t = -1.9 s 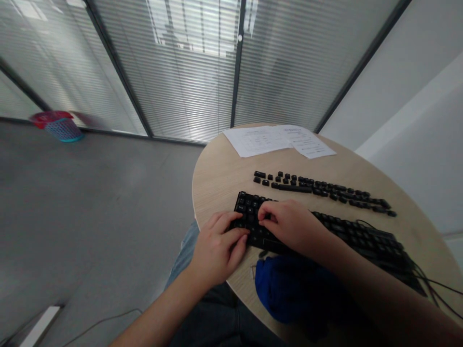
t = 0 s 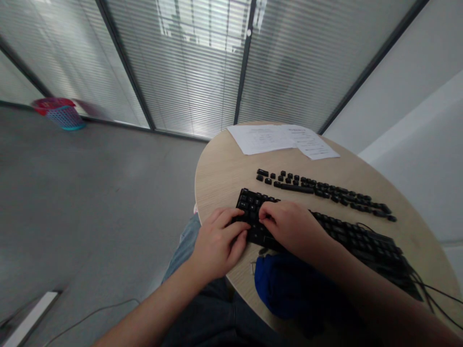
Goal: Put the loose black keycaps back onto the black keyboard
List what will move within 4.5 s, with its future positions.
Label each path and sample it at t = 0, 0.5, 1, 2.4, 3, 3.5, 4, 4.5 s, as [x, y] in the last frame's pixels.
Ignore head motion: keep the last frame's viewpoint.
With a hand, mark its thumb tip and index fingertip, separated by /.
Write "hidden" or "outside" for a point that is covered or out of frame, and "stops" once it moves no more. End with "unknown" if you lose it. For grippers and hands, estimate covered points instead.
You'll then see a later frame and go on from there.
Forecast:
black keycap: [283, 173] [283, 173] [283, 173] [283, 173] [282, 171] [290, 162] [307, 173] [275, 216]
left hand: [243, 231]/[250, 229] [243, 232]/[250, 229] [243, 231]/[250, 228] [261, 251]/[265, 220] [259, 248]/[263, 220] [260, 250]/[268, 226] [260, 249]/[270, 227] [259, 249]/[267, 235]
right hand: [265, 218]/[263, 221] [263, 219]/[263, 224] [264, 222]/[264, 228] [296, 168]/[293, 168] [283, 173]/[283, 172] [292, 165]/[290, 163] [303, 186]/[297, 181] [275, 221]/[272, 220]

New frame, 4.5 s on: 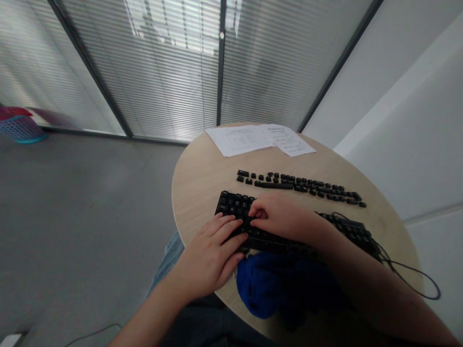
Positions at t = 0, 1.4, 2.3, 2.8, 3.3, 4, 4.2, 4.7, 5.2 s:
black keycap: [270, 174] [270, 174] [266, 170] [261, 168] [261, 166] [256, 219] stops
left hand: [240, 253]/[248, 237] [245, 238]/[249, 221] [242, 238]/[248, 220] [240, 238]/[247, 221] [241, 239]/[248, 222] [224, 229]/[229, 234] [221, 237]/[226, 242] stops
right hand: [254, 223]/[252, 222] [267, 195]/[262, 191] [269, 173]/[267, 171] [271, 166]/[264, 162] [264, 168]/[260, 166] [255, 224]/[257, 219] [252, 225]/[257, 221] stops

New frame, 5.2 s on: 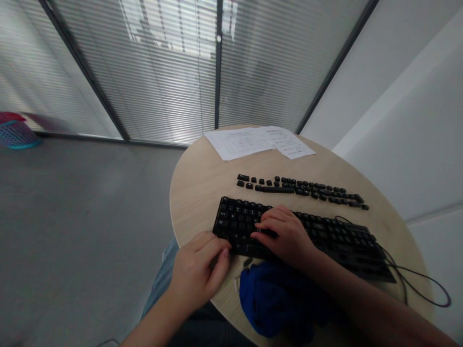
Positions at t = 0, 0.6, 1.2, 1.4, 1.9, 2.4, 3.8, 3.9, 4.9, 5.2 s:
right hand: [252, 233]/[258, 231] [257, 235]/[255, 229] [260, 233]/[258, 228] [259, 232]/[258, 229] [261, 230]/[259, 226] [263, 232]/[258, 228] [260, 232]/[257, 229] stops

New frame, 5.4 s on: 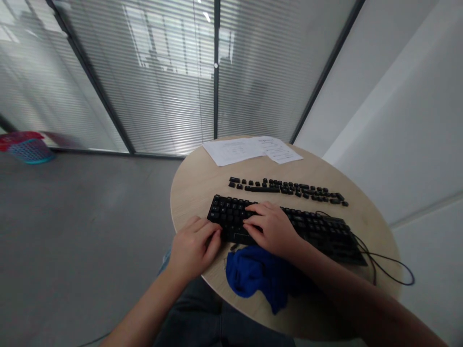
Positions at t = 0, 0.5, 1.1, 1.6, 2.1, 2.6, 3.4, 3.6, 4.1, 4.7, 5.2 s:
black keycap: [265, 180] [265, 180] [265, 180] [263, 178] [261, 173] [266, 191] [254, 214] [251, 218] [251, 220] stops
left hand: [218, 231]/[221, 233] [244, 217]/[250, 206] [242, 218]/[249, 208] [243, 217]/[249, 208] [240, 216]/[250, 201] [238, 201]/[244, 200] [238, 200]/[242, 203] [237, 198]/[240, 202] [237, 197]/[239, 201] [236, 197]/[238, 201] [234, 195]/[236, 199]
right hand: [246, 224]/[246, 225] [280, 185]/[287, 195] [269, 178]/[266, 177] [267, 181]/[264, 178] [268, 178]/[260, 164] [276, 199]/[259, 179] [258, 219]/[253, 215] [253, 222]/[250, 220] [250, 225]/[250, 224] [251, 225]/[250, 225] [252, 225]/[248, 222]

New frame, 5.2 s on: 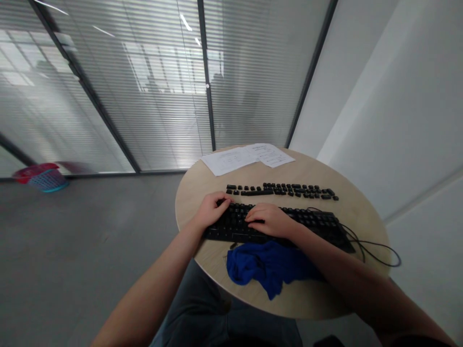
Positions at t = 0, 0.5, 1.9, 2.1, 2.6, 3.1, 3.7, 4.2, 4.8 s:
left hand: [230, 200]/[233, 204] [231, 201]/[232, 204] [231, 200]/[233, 205] [231, 201]/[234, 205] [232, 201]/[235, 206] [225, 192]/[230, 197] [212, 186]/[221, 191] [210, 188]/[218, 194] [213, 187]/[220, 195]
right hand: [248, 226]/[245, 223] [250, 225]/[243, 216] [248, 222]/[246, 219] [249, 221]/[248, 218] [248, 225]/[248, 226] [249, 227]/[248, 227] [271, 183]/[267, 180] [267, 183]/[266, 181] [264, 176]/[263, 175]

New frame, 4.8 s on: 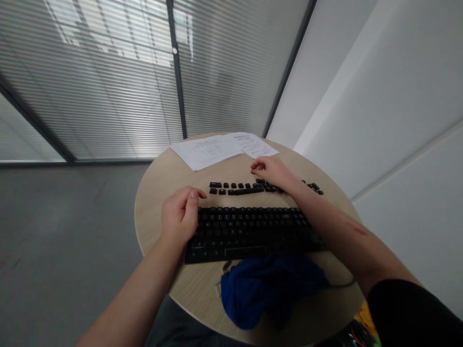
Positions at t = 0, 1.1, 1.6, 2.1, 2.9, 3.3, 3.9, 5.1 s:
black keycap: [253, 172] [249, 230] [249, 234] [249, 233] [251, 229] hidden hidden hidden
black keycap: [259, 180] [259, 180] [259, 180] [259, 180] [259, 180] [259, 180] [258, 178] [265, 225]
left hand: [196, 192]/[205, 201] [202, 192]/[209, 203] [203, 192]/[210, 204] [203, 193]/[210, 204] [212, 197]/[215, 209] [207, 196]/[209, 207] stops
right hand: [254, 173]/[252, 171] [251, 233]/[244, 229] [250, 235]/[250, 236] [251, 235]/[249, 233] [255, 229]/[252, 230] [270, 178]/[266, 178] [258, 179]/[258, 176] [266, 227]/[262, 227]

